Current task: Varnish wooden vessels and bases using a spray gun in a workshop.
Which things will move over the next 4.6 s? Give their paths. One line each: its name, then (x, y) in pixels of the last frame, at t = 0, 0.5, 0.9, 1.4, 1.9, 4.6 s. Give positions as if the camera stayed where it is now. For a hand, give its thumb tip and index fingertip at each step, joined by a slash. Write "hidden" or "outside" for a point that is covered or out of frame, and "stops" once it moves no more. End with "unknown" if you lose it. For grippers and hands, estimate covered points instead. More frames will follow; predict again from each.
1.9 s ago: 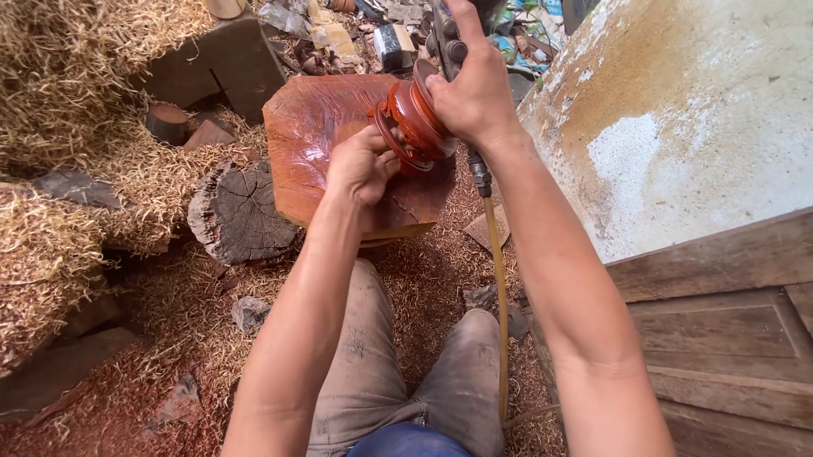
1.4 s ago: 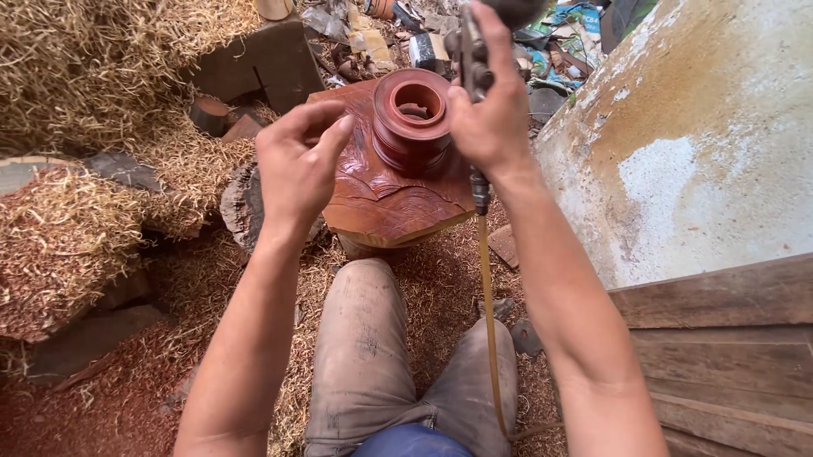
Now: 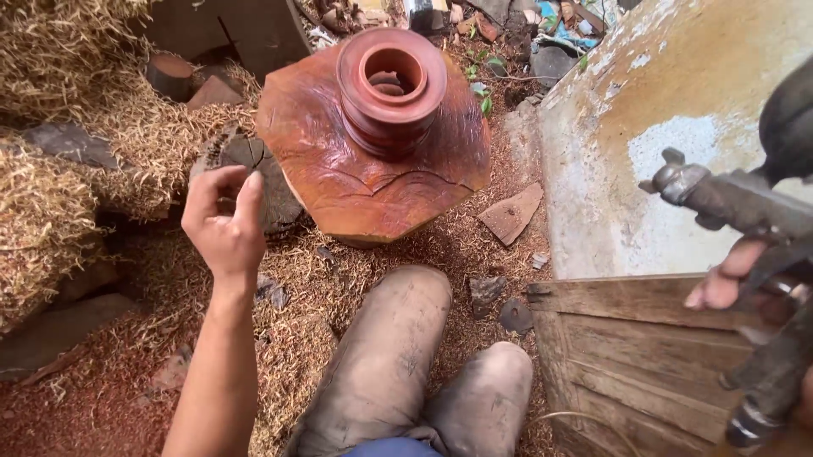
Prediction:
round reddish wooden vessel: (391, 93) (395, 147) (381, 138) (384, 127) (380, 132) (420, 98)
octagonal wooden turntable board: (375, 142) (377, 188) (354, 182) (360, 162) (348, 165) (362, 113)
metal spray gun with dark cup: (777, 228) (732, 303) (797, 222) (792, 249) (790, 292) hidden
left hand: (256, 179)/(248, 177) (281, 214)/(277, 199) (277, 220)/(287, 206) (287, 248)/(308, 231) (307, 225)/(311, 212) (308, 203)/(325, 184)
right hand: (791, 282)/(732, 277) (751, 327)/(728, 298) (811, 301)/(762, 260) outside/(761, 310) outside/(771, 277) unknown

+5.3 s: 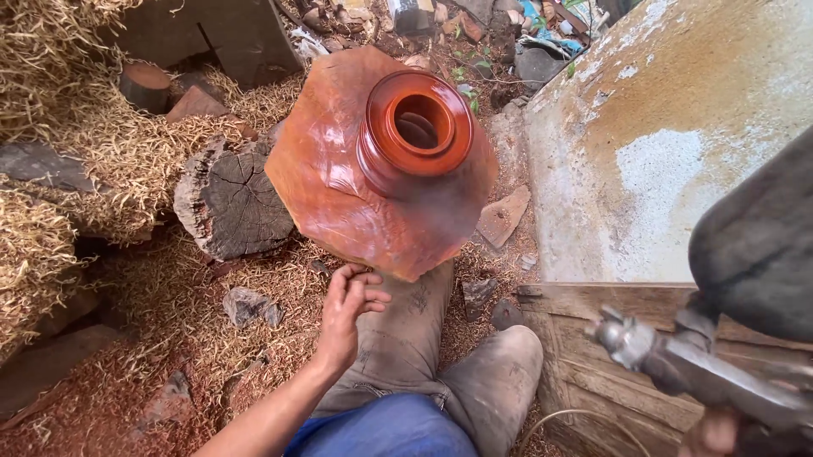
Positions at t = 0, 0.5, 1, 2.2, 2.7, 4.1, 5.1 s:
round reddish wooden vessel: (414, 132) (410, 130) (383, 114) (361, 137) (328, 138) (342, 132) (347, 138)
octagonal wooden turntable board: (380, 168) (387, 176) (378, 163) (365, 173) (336, 171) (346, 167) (355, 169)
metal spray gun with dark cup: hidden (717, 300) (714, 352) (625, 307) (571, 335) (591, 307) (638, 294)
left hand: (356, 279)/(358, 262) (294, 232)/(313, 213) (305, 235)/(314, 239) (271, 231)/(301, 230) (264, 244)/(290, 238) (255, 223)/(284, 213) (279, 236)/(321, 220)

